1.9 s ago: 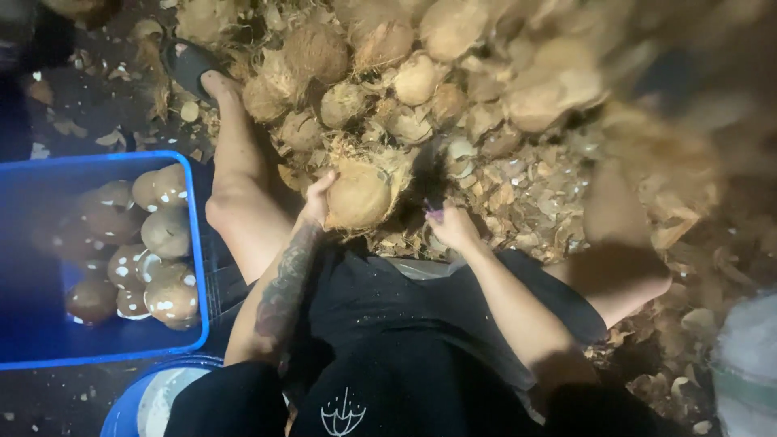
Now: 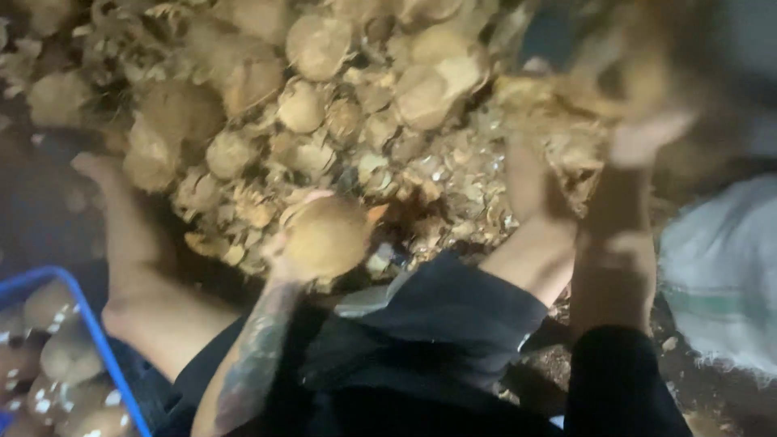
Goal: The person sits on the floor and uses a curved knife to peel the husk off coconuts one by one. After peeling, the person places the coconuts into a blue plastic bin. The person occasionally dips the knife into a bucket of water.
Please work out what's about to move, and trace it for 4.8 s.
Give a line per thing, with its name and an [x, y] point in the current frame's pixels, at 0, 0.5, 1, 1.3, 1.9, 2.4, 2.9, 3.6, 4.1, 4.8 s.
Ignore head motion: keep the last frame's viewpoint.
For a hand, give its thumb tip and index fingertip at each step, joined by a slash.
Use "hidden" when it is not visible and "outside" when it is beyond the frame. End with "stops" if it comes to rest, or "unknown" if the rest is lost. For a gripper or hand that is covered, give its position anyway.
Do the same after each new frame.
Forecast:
curved knife with purple handle: hidden [358, 213] [355, 206] [357, 216] [285, 284] [315, 250] [295, 267] [346, 253] [322, 238] [425, 296]
round brown coconut: [327, 237] [267, 243] [247, 232] [256, 227] [265, 234] [259, 225] [266, 224] [270, 237] [251, 224] [276, 227]
left hand: [312, 206]/[333, 190] [235, 228]/[267, 222] [199, 215]/[242, 202] [211, 212]/[245, 200] [234, 213]/[250, 198] [220, 214]/[252, 201] [232, 212]/[255, 197] [234, 219]/[259, 209] [211, 224]/[242, 206] [237, 212]/[268, 201]
right hand: [653, 99]/[679, 91] [527, 128]/[525, 116] [387, 241]/[385, 232] [358, 263]/[365, 266] [323, 322]/[338, 334] [345, 282]/[352, 291] [339, 306]/[346, 314] [350, 302]/[357, 315] [354, 286]/[359, 287] [357, 325]/[368, 311]

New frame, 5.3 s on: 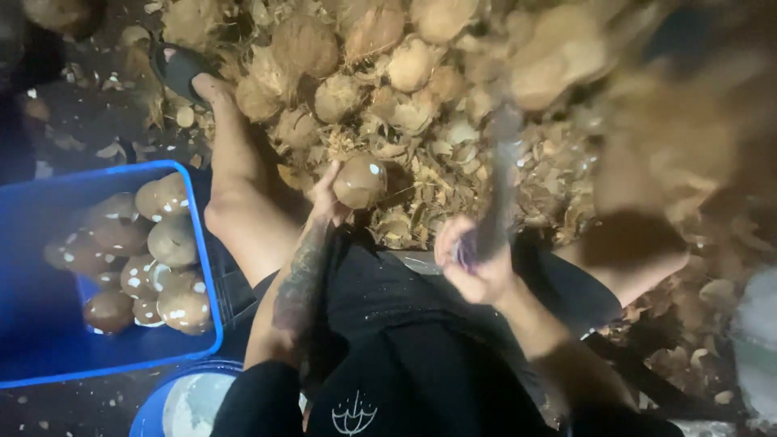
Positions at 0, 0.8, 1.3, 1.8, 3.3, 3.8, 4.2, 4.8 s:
curved knife with purple handle: [499, 200] [404, 227] [402, 223] [485, 260] [476, 184] [436, 213] [421, 210] [422, 209]
right hand: [438, 254]/[442, 258] [419, 258]/[424, 256] [416, 258]/[424, 260] [425, 268]/[430, 276] [436, 259]/[440, 259] [429, 258]/[439, 262] [430, 258]/[437, 262] [427, 261]/[432, 270]

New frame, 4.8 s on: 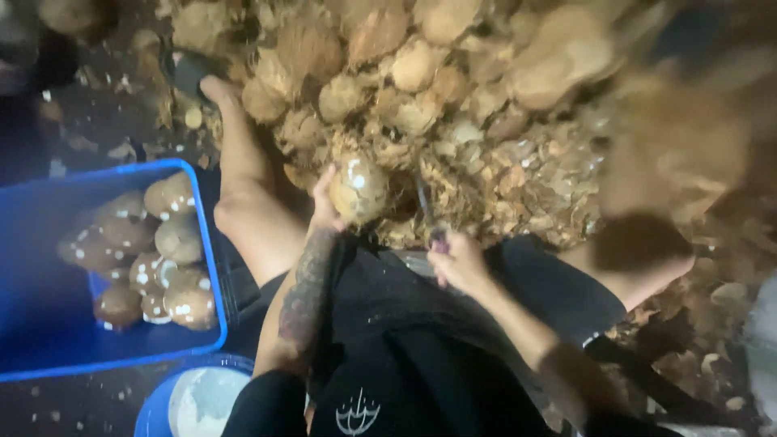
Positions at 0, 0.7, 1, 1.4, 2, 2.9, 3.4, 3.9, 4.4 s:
curved knife with purple handle: [426, 206] [487, 188] [415, 233] [530, 221] [466, 295] [455, 200] [416, 209] [417, 221] [427, 183]
round brown coconut: [358, 189] [358, 189] [359, 184] [359, 185] [363, 186] [347, 176] [358, 177] [367, 192] [352, 163]
left hand: [338, 160]/[361, 159] [333, 158]/[357, 156] [335, 158]/[359, 155] [338, 154]/[362, 153] [349, 154]/[368, 158] [328, 157]/[352, 153] [331, 158]/[354, 153] [348, 160]/[368, 162] [322, 148]/[350, 142]
right hand: [431, 259]/[436, 267] [444, 247]/[453, 246] [423, 262]/[427, 263] [436, 268]/[438, 273] [419, 262]/[421, 257] [443, 245]/[448, 254] [422, 256]/[429, 267] [432, 259]/[436, 269] [400, 283]/[399, 288]

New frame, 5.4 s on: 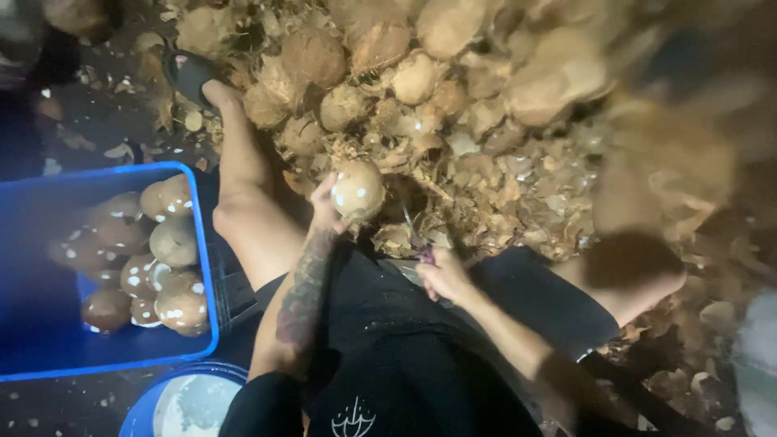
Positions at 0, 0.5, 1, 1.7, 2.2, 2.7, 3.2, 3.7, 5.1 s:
curved knife with purple handle: [413, 231] [416, 237] [487, 273] [422, 237] [400, 239] [411, 232] [543, 307] [504, 213] [422, 216]
left hand: [335, 163]/[361, 164] [335, 167]/[359, 162] [347, 166]/[345, 155] [332, 164]/[355, 159] [336, 172]/[356, 169] [338, 168]/[357, 166] [348, 173]/[336, 156] [327, 163]/[349, 164] [344, 168]/[362, 171]
right hand: [418, 268]/[423, 277] [423, 267]/[428, 272] [414, 266]/[419, 272] [418, 263]/[421, 275] [410, 272]/[419, 278] [412, 264]/[417, 271] [424, 258]/[424, 262] [423, 253]/[427, 258] [428, 256]/[434, 258]

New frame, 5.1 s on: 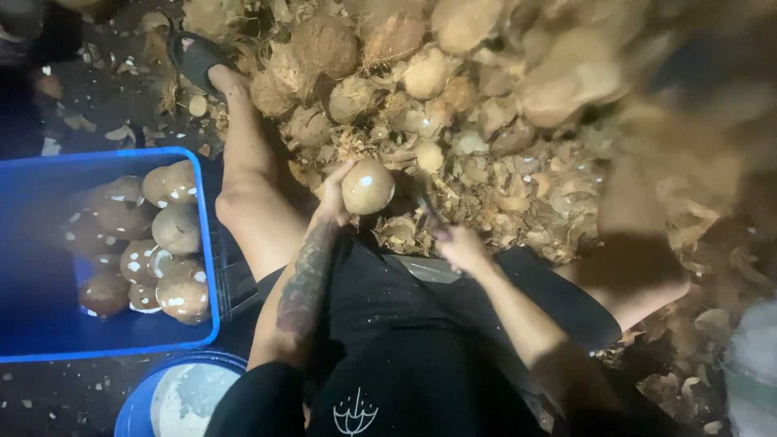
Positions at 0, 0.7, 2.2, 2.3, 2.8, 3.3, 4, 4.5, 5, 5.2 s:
curved knife with purple handle: [429, 209] [393, 174] [426, 183] [437, 186] [580, 172] [592, 162] [443, 180] [454, 182] hidden hidden
round brown coconut: [367, 187] [326, 159] [102, 186] stops
coconut with pale fibrous husk: [561, 92] [561, 92] [561, 92] [561, 92] [561, 92] [479, 96] [366, 182] [378, 183] [395, 196] [408, 218]
pale tuft of coconut husk: hidden hidden hidden hidden hidden [532, 67] [403, 174] [413, 175] [450, 178] [438, 202]
left hand: [352, 158]/[369, 161] [252, 162]/[290, 148] [369, 147]/[373, 145] [369, 136]/[371, 134] [552, 142]/[562, 58] [454, 65]/[457, 67] [366, 174]/[342, 150] [368, 179]/[351, 154] [391, 195]/[394, 156] [421, 221]/[430, 178]
right hand: [433, 249]/[438, 252] [318, 185]/[331, 148] [447, 225]/[453, 200] [466, 224]/[470, 208] [540, 198]/[541, 203] [540, 180]/[543, 200] [427, 244]/[431, 257] [438, 222]/[440, 243] [437, 188]/[456, 167] [445, 190]/[442, 198]

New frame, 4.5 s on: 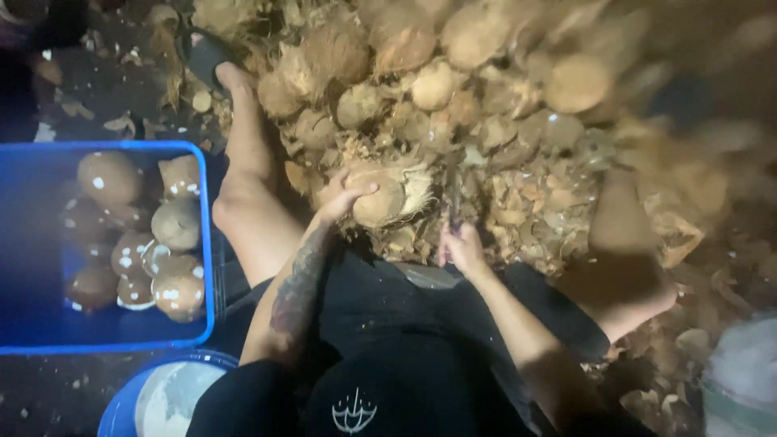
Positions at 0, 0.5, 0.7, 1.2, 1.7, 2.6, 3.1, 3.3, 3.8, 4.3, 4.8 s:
curved knife with purple handle: [455, 200] hidden hidden hidden [484, 207] [484, 207] [452, 206] [451, 198] [588, 266] [530, 329] [417, 248]
coconut with pale fibrous husk: [381, 197] [401, 210] [413, 232] [466, 225] [461, 216] [420, 189] [373, 210] [371, 194] [365, 192] stops
pale tuft of coconut husk: [416, 191] [454, 195] [443, 217] [542, 175] [765, 217] hidden hidden hidden hidden hidden hidden
left hand: [373, 192]/[357, 168] [399, 208]/[401, 172] [425, 236]/[434, 194] [453, 238]/[503, 183] [477, 226]/[493, 185] [391, 171]/[416, 172] [358, 176]/[381, 184] [351, 171]/[373, 175] [343, 162]/[368, 167] [341, 165]/[365, 165] [351, 180]/[362, 158]
right hand: [439, 238]/[440, 258] [442, 204]/[460, 186] [451, 207]/[447, 214] [571, 148]/[558, 145] outside [507, 180]/[506, 180] [452, 238]/[464, 240] [443, 241]/[456, 227] [451, 266]/[461, 274] [407, 281]/[409, 289] [410, 320]/[411, 331]

